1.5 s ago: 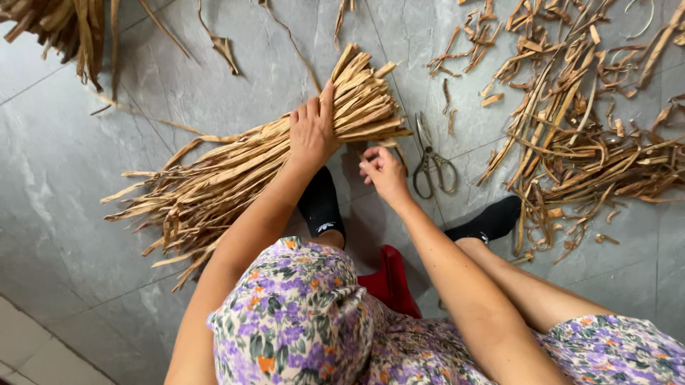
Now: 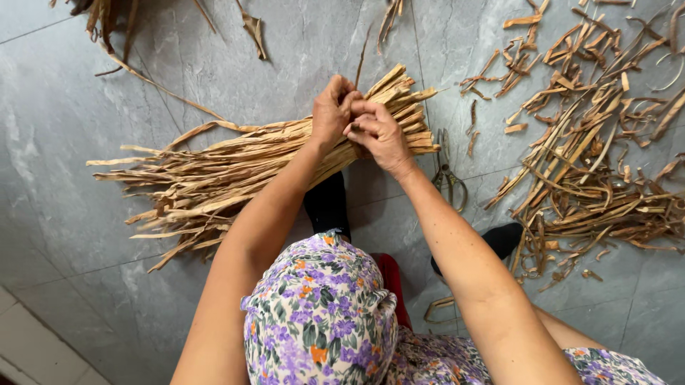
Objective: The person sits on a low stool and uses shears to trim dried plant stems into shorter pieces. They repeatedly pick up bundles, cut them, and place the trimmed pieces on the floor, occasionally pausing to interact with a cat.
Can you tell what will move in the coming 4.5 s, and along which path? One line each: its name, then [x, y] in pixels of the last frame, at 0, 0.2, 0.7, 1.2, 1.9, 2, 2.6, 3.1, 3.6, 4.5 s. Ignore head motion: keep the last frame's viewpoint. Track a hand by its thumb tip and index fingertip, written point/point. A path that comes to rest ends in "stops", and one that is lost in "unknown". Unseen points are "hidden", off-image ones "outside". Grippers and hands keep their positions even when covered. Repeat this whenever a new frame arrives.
bundle of golden dried stems: [273, 158] [278, 154] [317, 168] [447, 337] [452, 321] [453, 314] [459, 295] [381, 254] [379, 265] [385, 305]
thin brown tying strand: [354, 91] [370, 118] [601, 119] [677, 345] [625, 294] [621, 290] [600, 269] [585, 254] [584, 265] [578, 290]
left hand: [365, 79]/[357, 79] [380, 92]/[372, 89] [650, 72]/[669, 60] outside [625, 324]/[645, 291] [604, 294]/[613, 270] [570, 239]/[579, 241] [602, 279]/[607, 271] [605, 289]/[613, 280] [576, 342]/[588, 318]
right hand: [340, 127]/[340, 119] [359, 117]/[358, 106] [658, 163]/outside outside outside outside [640, 333]/[646, 322] [643, 276]/[647, 268] [626, 287]/[633, 284] [596, 343]/[612, 327]

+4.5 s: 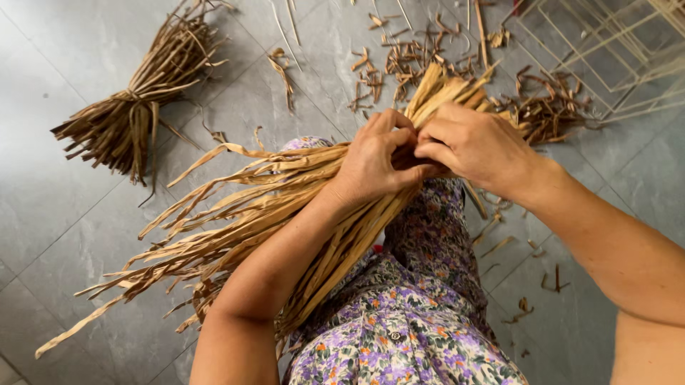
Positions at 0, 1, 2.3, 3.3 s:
bundle of golden dried stems: [300, 203] [311, 211] [314, 211] [322, 205]
thin brown tying strand: [413, 144] [416, 148] [407, 149] [386, 159]
left hand: [422, 166]/[414, 147] [409, 162]/[402, 143] [401, 162]/[396, 153] [383, 193]/[371, 110]
right hand: [423, 155]/[430, 144] [420, 158]/[436, 148] [416, 160]/[422, 146] [470, 156]/[469, 142]

